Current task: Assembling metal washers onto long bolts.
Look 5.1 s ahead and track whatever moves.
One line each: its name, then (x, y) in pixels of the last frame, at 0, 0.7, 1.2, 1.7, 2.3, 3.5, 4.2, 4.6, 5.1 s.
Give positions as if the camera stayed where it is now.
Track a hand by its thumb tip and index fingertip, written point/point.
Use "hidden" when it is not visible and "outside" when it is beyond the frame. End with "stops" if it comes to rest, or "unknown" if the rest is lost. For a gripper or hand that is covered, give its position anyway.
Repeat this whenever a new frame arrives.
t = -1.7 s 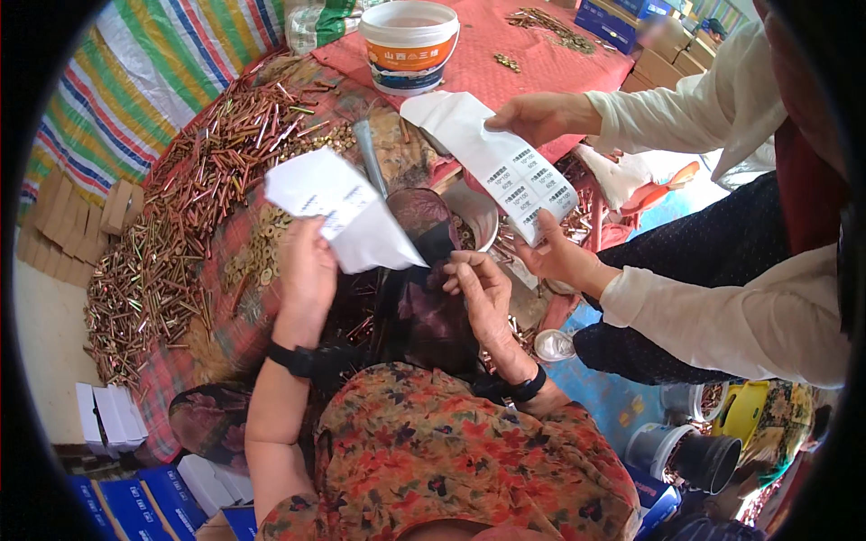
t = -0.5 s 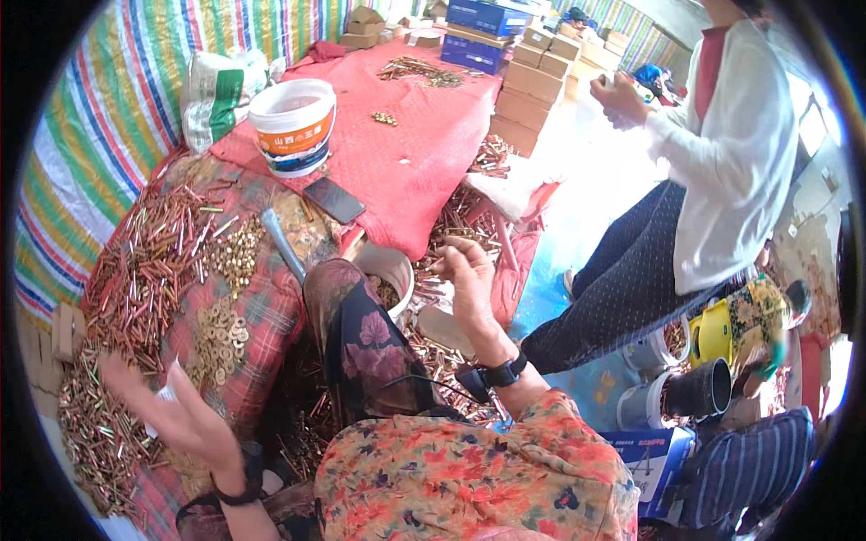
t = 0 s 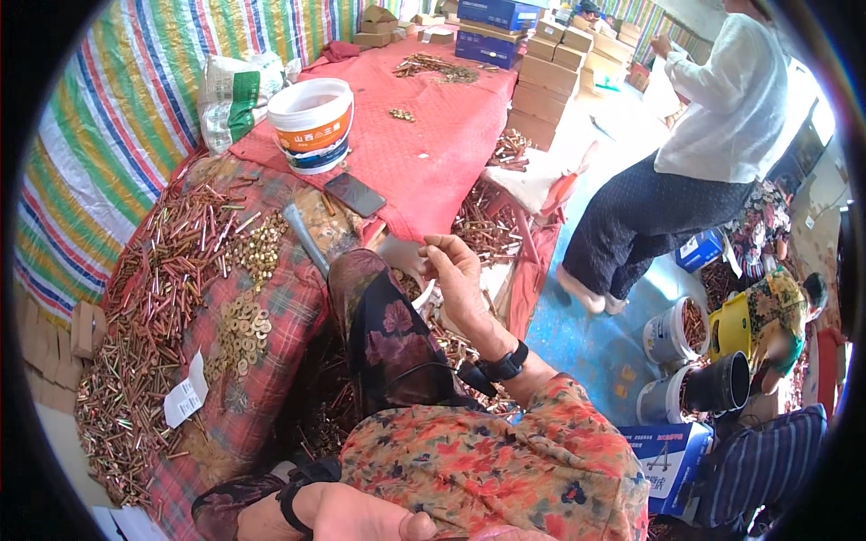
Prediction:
white label sheet: (187, 392) (187, 392) (187, 392) (187, 393) (173, 396) (208, 373) (119, 503) hidden hidden
left hand: outside (262, 412)/(224, 386) (218, 393)/(214, 390) (193, 405)/(179, 425) (172, 409)/(172, 404) (207, 384)/(208, 371) (130, 511)/(125, 511) unknown
right hand: (433, 247)/(428, 241) (391, 202)/(383, 192) (228, 317)/(221, 318) (252, 338)/(248, 339) (206, 360)/(196, 350) (230, 360)/(213, 355) (193, 371)/(180, 366) (209, 361)/(198, 356) (217, 365)/(208, 359)

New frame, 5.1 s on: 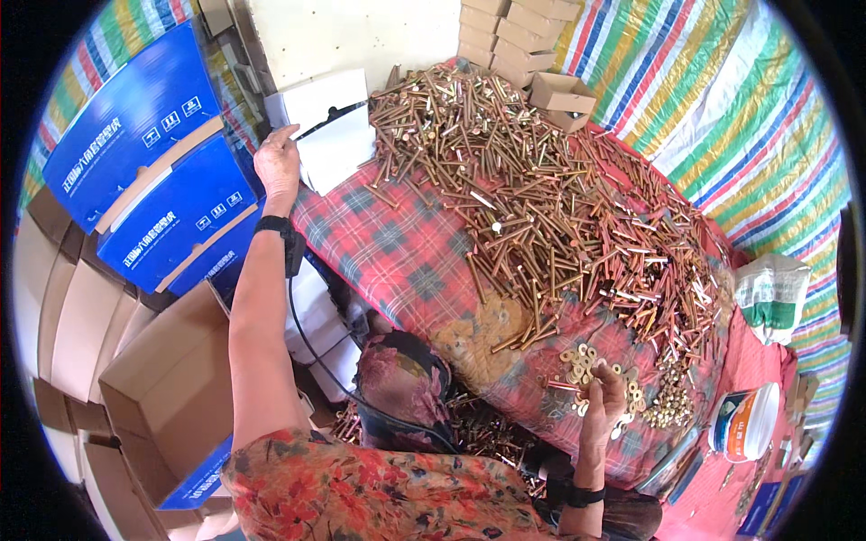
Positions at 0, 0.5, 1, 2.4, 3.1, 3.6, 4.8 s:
long brass-colored bolt: hidden hidden hidden hidden (546, 328) (538, 344) (564, 345)
left hand: (288, 140)/(296, 126) (297, 140)/(296, 138) (464, 215)/(472, 200) (546, 355)/(545, 348) (538, 334)/(536, 327) (539, 334)/(535, 323) (553, 346)/(551, 347)
right hand: (595, 383)/(600, 367) (589, 390)/(593, 378) (600, 404)/(602, 396) (586, 389)/(587, 388) (590, 313)/(602, 311) (560, 358)/(565, 353) (606, 352)/(609, 340)

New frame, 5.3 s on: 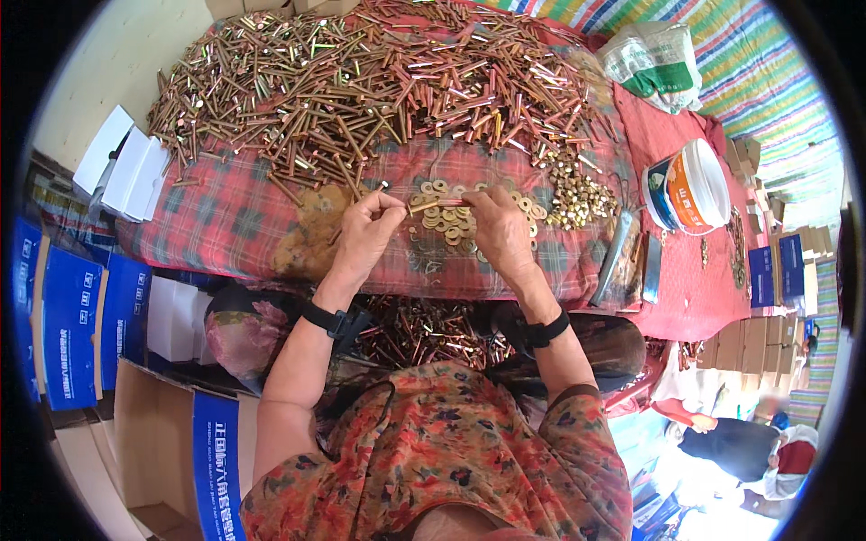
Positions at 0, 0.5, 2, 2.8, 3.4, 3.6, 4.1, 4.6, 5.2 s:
long brass-colored bolt: (425, 206) (442, 235) (442, 218) (434, 216) (452, 224) (451, 238) (477, 229) (481, 235) (481, 243)
copper-colored metal sleeve: (452, 202) (448, 236) (447, 216) (438, 214) (456, 222) (454, 236) (484, 228) (484, 236) (483, 243)
small brass cone nut: hidden hidden hidden hidden (514, 186) (511, 196) (502, 225) (498, 235) (497, 245)
left hand: (400, 209)/(400, 211) (435, 230)/(438, 237) (430, 218)/(425, 225) (424, 216)/(421, 222) (439, 218)/(435, 225) (453, 226)/(448, 232) (463, 227)/(459, 235) (467, 233)/(461, 237) (466, 236)/(457, 241)
right hand: (485, 213)/(470, 194) (476, 216)/(474, 207) (535, 187)/(538, 186) (529, 165)/(550, 176) (517, 194)/(518, 193) (519, 213)/(510, 212) (505, 232)/(503, 217) (504, 235)/(501, 235) (497, 242)/(512, 200)

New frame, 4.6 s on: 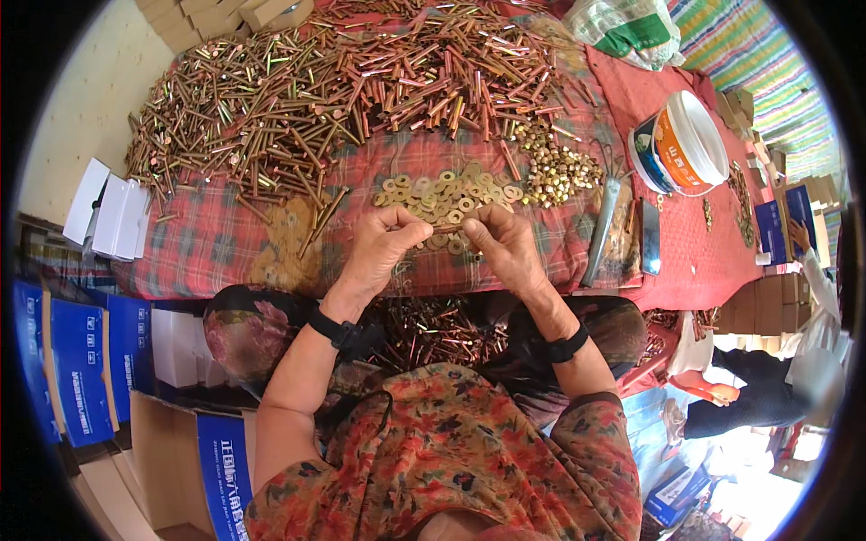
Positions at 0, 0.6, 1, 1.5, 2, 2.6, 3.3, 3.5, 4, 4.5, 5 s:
long brass-colored bolt: (329, 214) (329, 214) (329, 214) (347, 200) (379, 199) (428, 218) (417, 209) (424, 213) (429, 215) (425, 224) (407, 220)
flat brass washer: hidden hidden hidden hidden (469, 198) (451, 206) (410, 218) (415, 220) (416, 224) hidden hidden
copper-colored metal sleeve: (510, 161) (510, 161) (510, 161) (510, 161) (510, 161) (510, 161) (489, 149) (479, 162) (474, 192) (433, 222) (413, 217)
left hand: (427, 228)/(423, 233) (427, 231)/(419, 238) (423, 235)/(420, 244) (346, 201)/(338, 193) (363, 199)/(356, 199) (414, 225)/(417, 235) (405, 218)/(406, 229) (410, 220)/(410, 230) (411, 223)/(411, 232) (418, 224)/(423, 226) (398, 223)/(398, 232)
right hand: (469, 225)/(467, 225) (461, 234)/(469, 186) (457, 235)/(468, 189) (497, 199)/(500, 188) (472, 204)/(480, 200) (456, 212)/(462, 209) (490, 161)/(512, 133) (475, 177)/(493, 151) (470, 194)/(489, 170) (442, 219)/(441, 201) (509, 167)/(509, 163)

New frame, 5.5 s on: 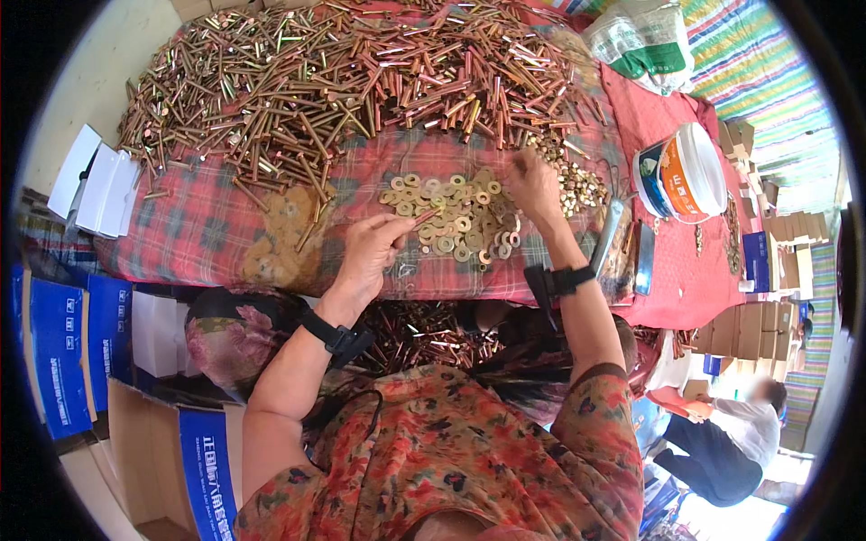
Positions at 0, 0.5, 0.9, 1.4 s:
long brass-colored bolt: (424, 218) (444, 230) (452, 229) (457, 242)
copper-colored metal sleeve: (426, 216) (447, 230) (454, 230) (462, 244)
small brass cone nut: hidden (466, 221) (471, 223) (473, 240)
left hand: (409, 220)/(409, 229) (428, 232)/(423, 241) (432, 233)/(428, 241) (442, 241)/(435, 248)
right hand: (514, 173)/(514, 163) (474, 227)/(464, 211) (479, 226)/(479, 217) (473, 236)/(471, 246)

